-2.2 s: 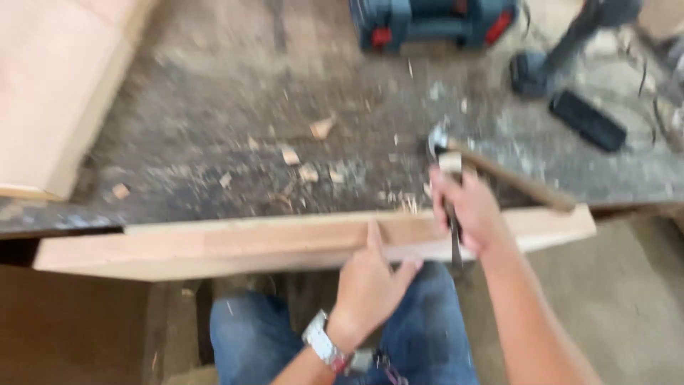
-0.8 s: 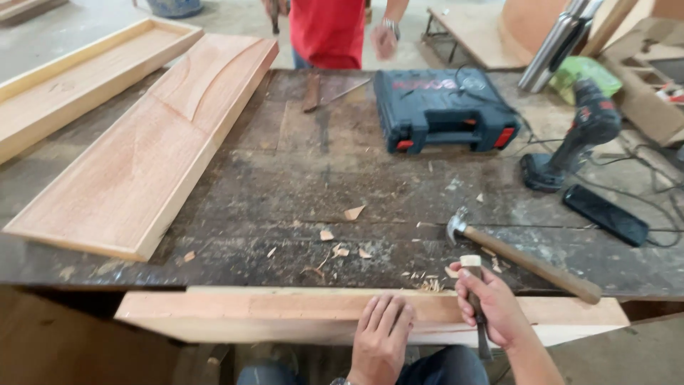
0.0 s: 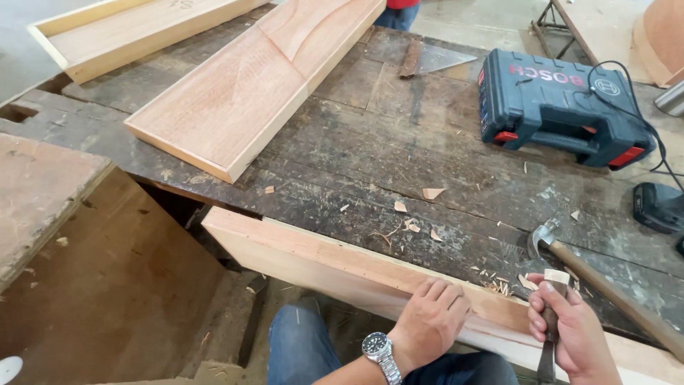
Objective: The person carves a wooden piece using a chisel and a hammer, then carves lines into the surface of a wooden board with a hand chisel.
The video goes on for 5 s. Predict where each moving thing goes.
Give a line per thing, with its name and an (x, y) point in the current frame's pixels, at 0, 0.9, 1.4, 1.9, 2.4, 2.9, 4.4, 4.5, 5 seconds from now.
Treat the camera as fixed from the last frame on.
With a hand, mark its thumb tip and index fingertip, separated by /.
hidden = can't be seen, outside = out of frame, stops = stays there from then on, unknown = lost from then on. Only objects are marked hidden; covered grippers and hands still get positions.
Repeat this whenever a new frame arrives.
wood chisel with white-capped handle: (550, 324) (551, 319) (553, 321) (554, 321) (555, 321) (554, 318) (427, 290) (426, 289) (420, 292)
left hand: (468, 319)/(465, 304) (466, 317)/(462, 279) (457, 317)/(463, 284) (452, 322)/(463, 296) (450, 323)/(464, 300) unknown
right hand: (545, 286)/(530, 279) (545, 282)/(531, 275) (546, 283)/(532, 276) (547, 283)/(534, 277) (550, 283)/(536, 276) (549, 281)/(536, 274) (393, 285)/(406, 276) (392, 285)/(406, 276) (391, 289)/(401, 281)

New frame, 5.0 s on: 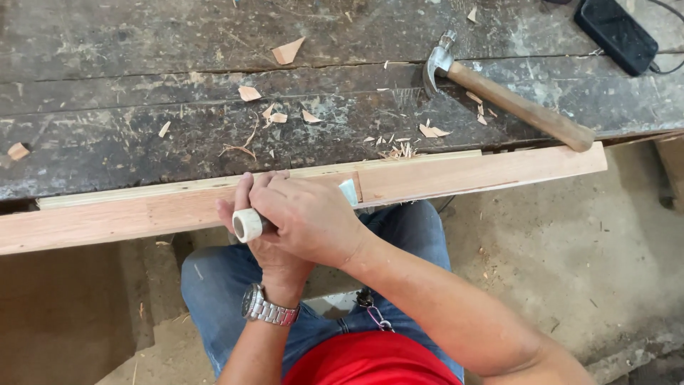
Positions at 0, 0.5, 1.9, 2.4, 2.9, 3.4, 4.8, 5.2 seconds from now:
wood chisel with white-capped handle: (295, 210) (297, 209) (298, 203) (297, 217) (292, 220) (299, 210) (320, 120) (316, 112)
left hand: (304, 194)/(267, 173) (308, 196)/(270, 180) (318, 204)/(281, 172) (309, 200)/(282, 174) (293, 201)/(275, 176) (301, 199)/(267, 178) (309, 171)/(261, 183) (302, 161)/(250, 166)
right hand: (256, 222)/(264, 208) (250, 226)/(266, 211) (253, 219)/(257, 207) (261, 230)/(271, 221) (254, 233)/(260, 225) (255, 223)/(258, 202) (310, 72)/(294, 78) (302, 62)/(289, 67)

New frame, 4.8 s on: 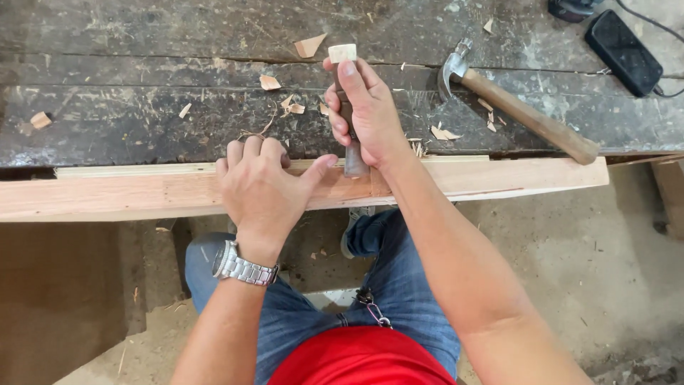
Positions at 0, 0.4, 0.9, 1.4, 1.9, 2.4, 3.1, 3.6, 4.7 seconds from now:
wood chisel with white-capped handle: (348, 111) (346, 103) (362, 116) (385, 104) (372, 108) (369, 116) (366, 124) (366, 130) (425, 132)
left hand: (335, 160)/(285, 168) (331, 150)/(277, 150) (336, 151)/(287, 149) (323, 149)/(285, 148) (278, 156)/(251, 146) (282, 151)/(260, 165) (282, 151)/(259, 166) (282, 150)/(259, 166) (307, 163)/(288, 162)
right hand: (346, 63)/(327, 67) (340, 52)/(324, 56) (363, 65)/(347, 76) (403, 48)/(374, 63) (387, 55)/(362, 69) (381, 63)/(359, 81) (377, 73)/(355, 88) (373, 78)/(353, 95) (433, 96)/(424, 118)

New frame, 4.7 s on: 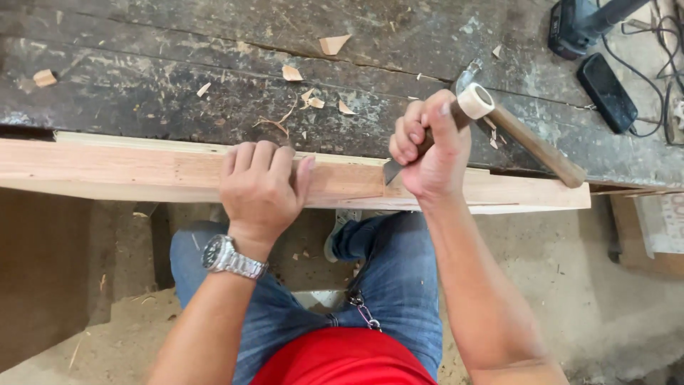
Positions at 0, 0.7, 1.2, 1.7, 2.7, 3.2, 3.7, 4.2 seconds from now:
wood chisel with white-capped handle: (433, 136) (423, 167) (410, 142) (324, 207) (310, 193) (322, 174) (328, 167) (457, 89)
left hand: (310, 155)/(290, 153) (301, 149)/(280, 163) (299, 150)/(284, 155) (226, 148)/(219, 160) (223, 147)/(215, 164) (216, 151)/(215, 162) (221, 150)/(217, 161) (362, 213)/(352, 177)
right hand: (446, 101)/(431, 122) (406, 152)/(415, 161) (353, 144)/(379, 138) (281, 209)/(307, 207) (276, 206)/(294, 190) (287, 181)/(306, 164) (288, 176)/(316, 158) (506, 31)/(465, 43)

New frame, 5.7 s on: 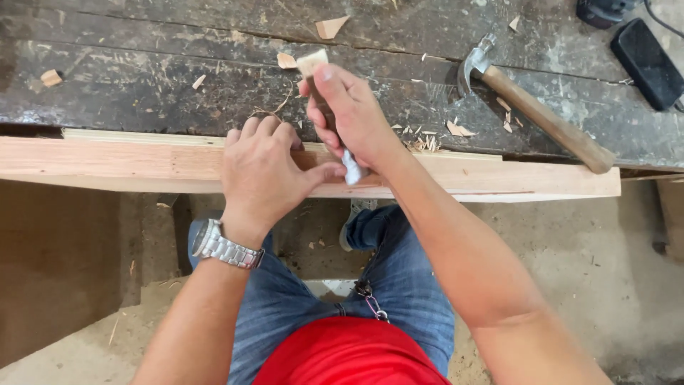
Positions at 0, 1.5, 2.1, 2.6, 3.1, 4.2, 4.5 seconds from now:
wood chisel with white-capped handle: (332, 118) (352, 113) (350, 129) (354, 115) (499, 99) (379, 121) (475, 117)
left hand: (343, 175)/(296, 150) (352, 171)/(294, 149) (350, 180)/(293, 148) (349, 166)/(293, 147) (373, 193)/(371, 176) (349, 184)/(341, 168) (363, 196)/(375, 178)
right hand: (322, 72)/(306, 100) (356, 62)/(333, 88) (350, 76)/(332, 104) (357, 63)/(336, 93) (572, 44)/(497, 64) (408, 57)/(371, 82) (526, 64)/(474, 80)

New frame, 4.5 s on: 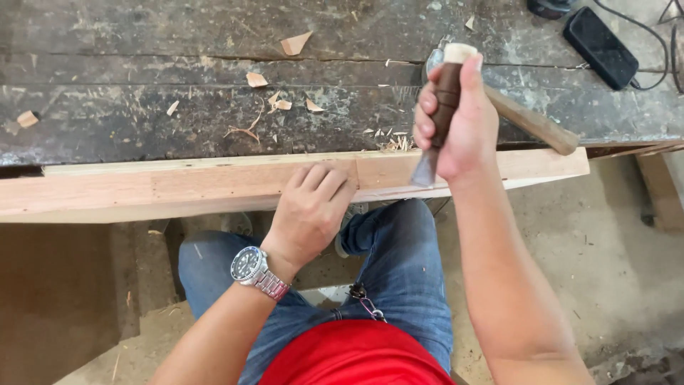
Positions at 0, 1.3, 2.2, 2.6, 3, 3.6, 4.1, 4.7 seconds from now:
wood chisel with white-capped handle: (441, 113) (428, 242) (353, 204) (355, 177) (374, 72) (341, 63) stops
long wooden panel with notched edge: (286, 187) (286, 187) (286, 187) (286, 187) (286, 187) (298, 193) (286, 225) (245, 171)
left hand: (344, 200)/(354, 182) (354, 198)/(335, 170) (339, 192)/(344, 175) (330, 173)/(330, 141) (351, 201)/(354, 185) (289, 209)/(282, 194) (246, 225)/(270, 223) (216, 230)/(259, 193)
right hand: (481, 58)/(438, 78) (374, 276)/(381, 230) (339, 227)/(348, 222) (338, 191)/(346, 185) (380, 66)/(374, 55) (362, 193)/(370, 152) (351, 222)/(357, 174) (435, 181)/(446, 117)

